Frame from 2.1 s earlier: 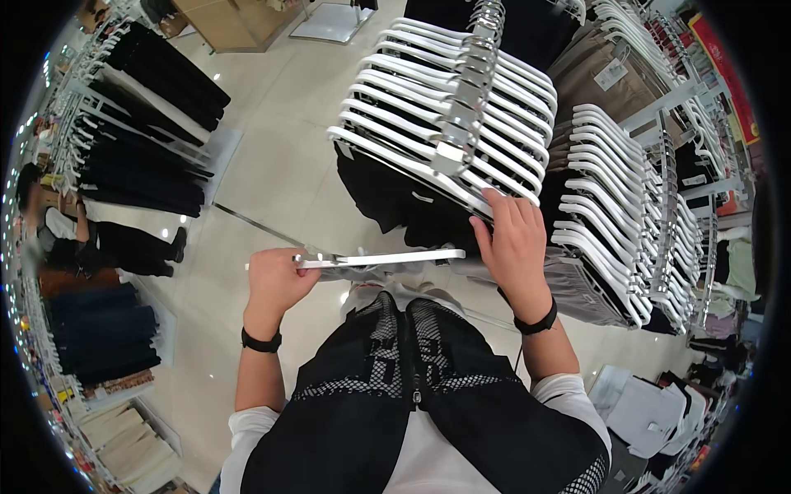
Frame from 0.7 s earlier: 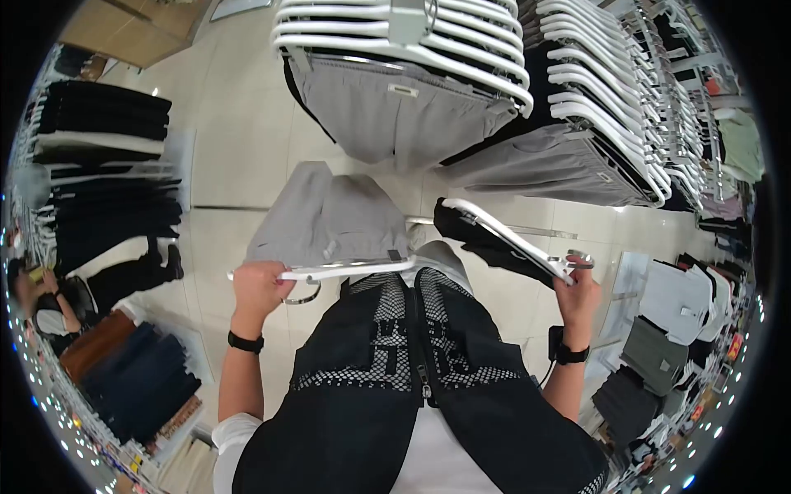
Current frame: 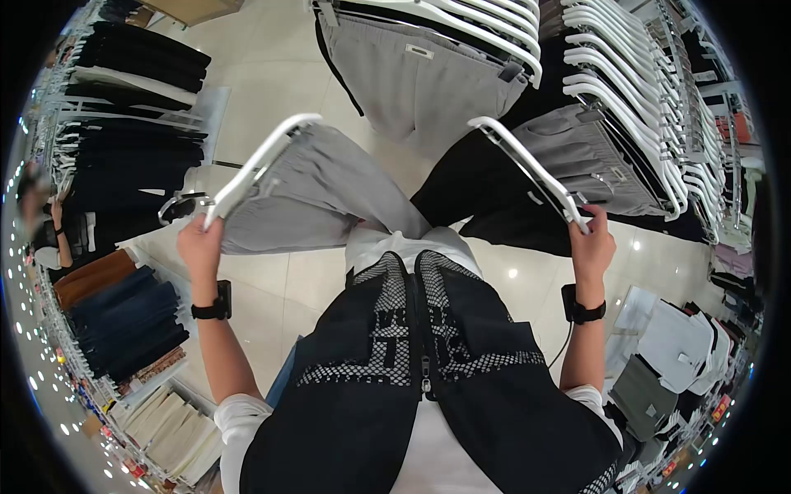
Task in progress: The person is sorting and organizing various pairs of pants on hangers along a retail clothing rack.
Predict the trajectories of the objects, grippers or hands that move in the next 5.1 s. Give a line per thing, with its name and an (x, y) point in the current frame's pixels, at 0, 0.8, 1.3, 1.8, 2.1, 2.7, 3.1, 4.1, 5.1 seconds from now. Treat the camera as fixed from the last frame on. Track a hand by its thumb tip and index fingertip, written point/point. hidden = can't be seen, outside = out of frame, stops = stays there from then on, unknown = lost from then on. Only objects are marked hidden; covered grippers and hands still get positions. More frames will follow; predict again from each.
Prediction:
gray pants on white hanger: (297, 191) (297, 194) (238, 140) (254, 139) (267, 165) (351, 118) (384, 102) (418, 64) (366, 46)
black pants on white hanger: (501, 191) (445, 196) (438, 203) (395, 176) (366, 115) (397, 65) (400, 49) (376, 26) (376, 26)
left hand: (216, 219)/(212, 223) (235, 235)/(229, 237) (165, 151)/(166, 157) (195, 148)/(188, 148) (234, 130)/(216, 131) (298, 95)/(277, 101) (333, 81)/(306, 90) (362, 36)/(373, 11) (328, 19)/outside
right hand: (574, 223)/(586, 208) (519, 267)/(524, 262) (544, 254)/(552, 255) (492, 229)/(508, 224) (496, 147)/(515, 145) (454, 46)/(472, 36) (459, 38)/(475, 28) (536, 70)/(537, 53) (518, 56)/(530, 36)

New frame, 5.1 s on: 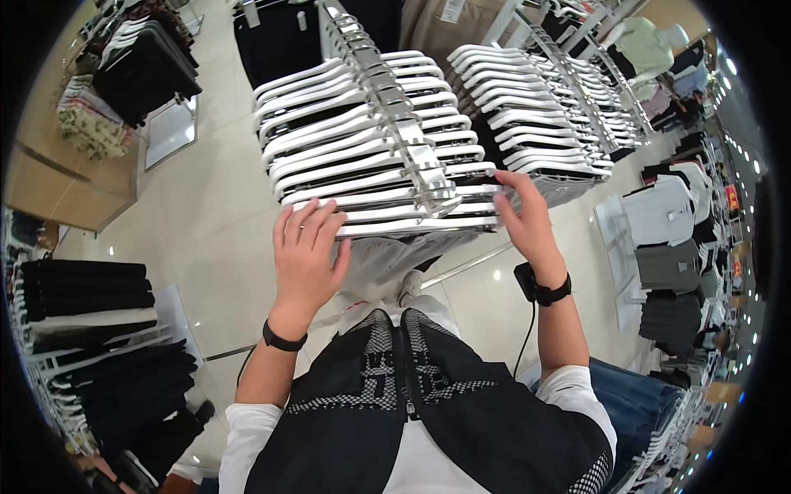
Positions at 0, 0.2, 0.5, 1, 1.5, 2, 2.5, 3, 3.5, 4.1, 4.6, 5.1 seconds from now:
black pants on white hanger: hidden hidden (427, 145) (421, 152) (514, 176) (570, 220) (607, 253) (572, 251) (557, 263) (560, 278) (543, 273) (538, 255)
left hand: (341, 241)/(340, 215) (382, 277)/(395, 263) (502, 244)/(506, 211) (515, 227)/(494, 182) (515, 235)/(499, 187) (505, 232)/(496, 183) (514, 239)/(506, 211) (512, 294)/(516, 288) (513, 321)/(510, 303) (528, 342)/(524, 321) (515, 347)/(508, 333) (460, 346)/(460, 336)
right hand: (498, 197)/(498, 174) (508, 185)/(505, 166) (475, 167)/(465, 144) (452, 157)/(450, 132) (546, 178)/(551, 156) (629, 241)/(642, 228) (689, 322)/(704, 315) (649, 247)/(648, 241) (616, 240)/(613, 237) (609, 242)/(604, 241) (590, 249)/(588, 245) (610, 242)/(611, 236)

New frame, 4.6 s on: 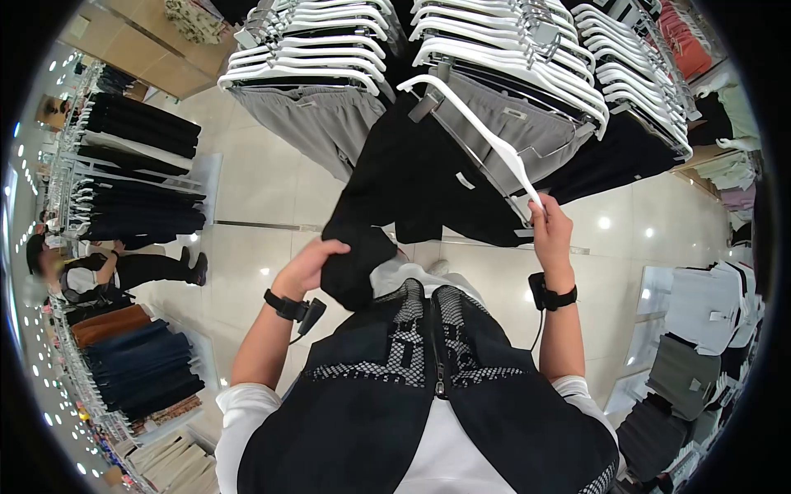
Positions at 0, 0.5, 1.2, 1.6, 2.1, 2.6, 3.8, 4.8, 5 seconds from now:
black pants on white hanger: (426, 185) (410, 147) (368, 146) (361, 155) (379, 173) (403, 185) (249, 155) (277, 130) (272, 174)
left hand: (347, 247)/(362, 238) (298, 211)/(316, 212) (289, 198)/(288, 200) (288, 229)/(302, 221) (328, 235)/(330, 224) (311, 259)/(318, 252) (261, 238)/(272, 236) (263, 204)/(274, 203) (278, 193)/(288, 192)
right hand: (530, 202)/(531, 198) (553, 192)/(557, 184) (508, 190)/(516, 188) (497, 179)/(504, 177) (515, 156)/(520, 151) (538, 159)/(543, 152) (305, 64)/(313, 70) (340, 72)/(352, 79) (321, 135)/(331, 125)

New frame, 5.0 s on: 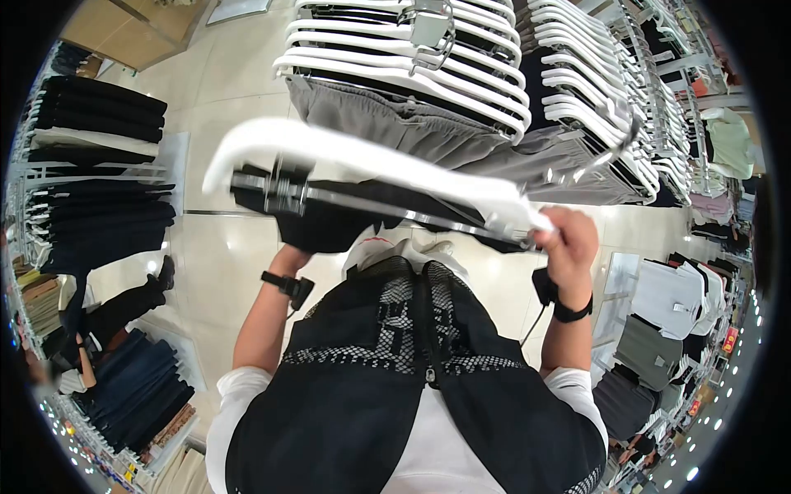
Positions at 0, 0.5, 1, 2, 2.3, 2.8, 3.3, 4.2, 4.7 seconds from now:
black pants on white hanger: (352, 210) (369, 267) (439, 231) (595, 216) (570, 181) (470, 44) (479, 21) (458, 31) hidden
left hand: (320, 212)/(329, 208) (358, 227)/(367, 225) (362, 222)/(367, 220) (530, 137)/(520, 111) (516, 157)/(523, 109) (509, 156)/(518, 104) (526, 136)/(521, 81) (532, 116)/(517, 67) (527, 117)/(511, 71)
right hand: (528, 231)/(536, 219) (505, 302)/(506, 291) (574, 270)/(584, 267) (619, 234)/(626, 230) (595, 187)/(601, 182) (504, 62)/(510, 51) (523, 40)/(517, 31) (491, 42)/(502, 39) (506, 29)/(517, 35)

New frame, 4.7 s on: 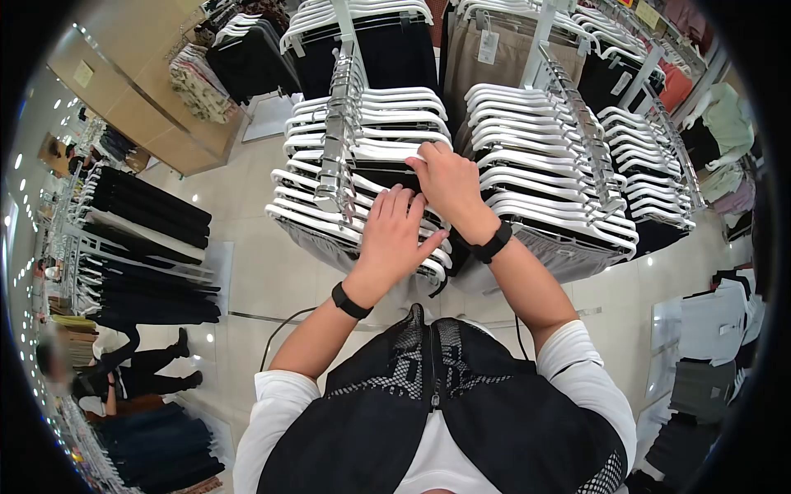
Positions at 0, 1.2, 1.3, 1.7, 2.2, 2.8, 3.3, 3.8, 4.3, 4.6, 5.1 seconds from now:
black pants on white hanger: (383, 152) (382, 186) (381, 186) (384, 183) (385, 182) (389, 179) (430, 203) (503, 264) (548, 307) (573, 319) (523, 331)
left hand: (442, 233)/(420, 199) (435, 230)/(421, 202) (435, 229)/(421, 202) (441, 228)/(425, 210) (438, 227)/(425, 215) (434, 225)/(421, 217) (436, 226)/(423, 213) (437, 223)/(424, 194) (491, 293)/(496, 254) (525, 318)/(527, 289) (493, 336)/(488, 315)
right hand: (411, 162)/(426, 161) (423, 196)/(430, 191) (422, 194)/(429, 189) (417, 185)/(424, 181) (420, 182)/(429, 178) (425, 181)/(431, 176) (480, 217)/(485, 215) (591, 286)/(588, 293) (651, 369)/(645, 367) (673, 356)/(665, 351) (593, 315)/(594, 301)

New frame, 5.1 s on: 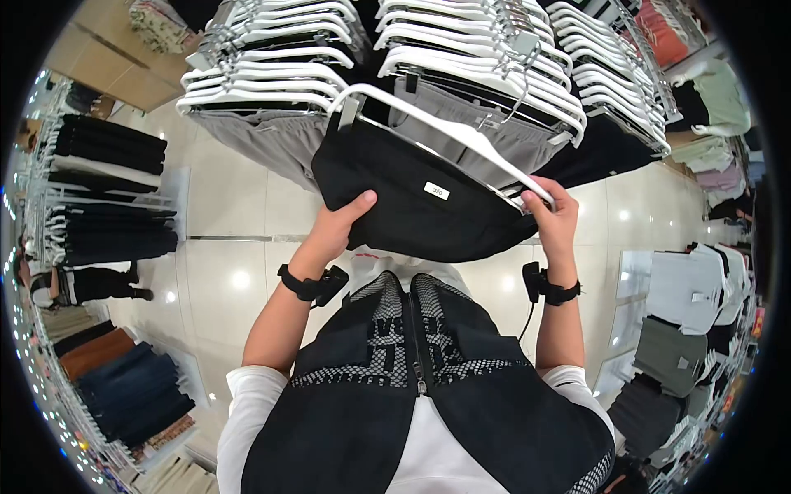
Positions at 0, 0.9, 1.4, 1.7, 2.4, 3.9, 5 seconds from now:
black pants on white hanger: (420, 198) (321, 269) (351, 273) (415, 264) (483, 226) (411, 194) (420, 211)
left hand: (373, 195)/(376, 176) (276, 276)/(287, 249) (304, 280)/(316, 253) (366, 273)/(372, 245) (417, 282)/(411, 272) (301, 257)/(343, 252) (398, 255)/(398, 216)
right hand: (521, 193)/(524, 178) (426, 261)/(439, 226) (463, 289)/(471, 265) (538, 278)/(538, 259) (597, 221)/(601, 206) (545, 187)/(544, 169) (581, 301)/(593, 272)

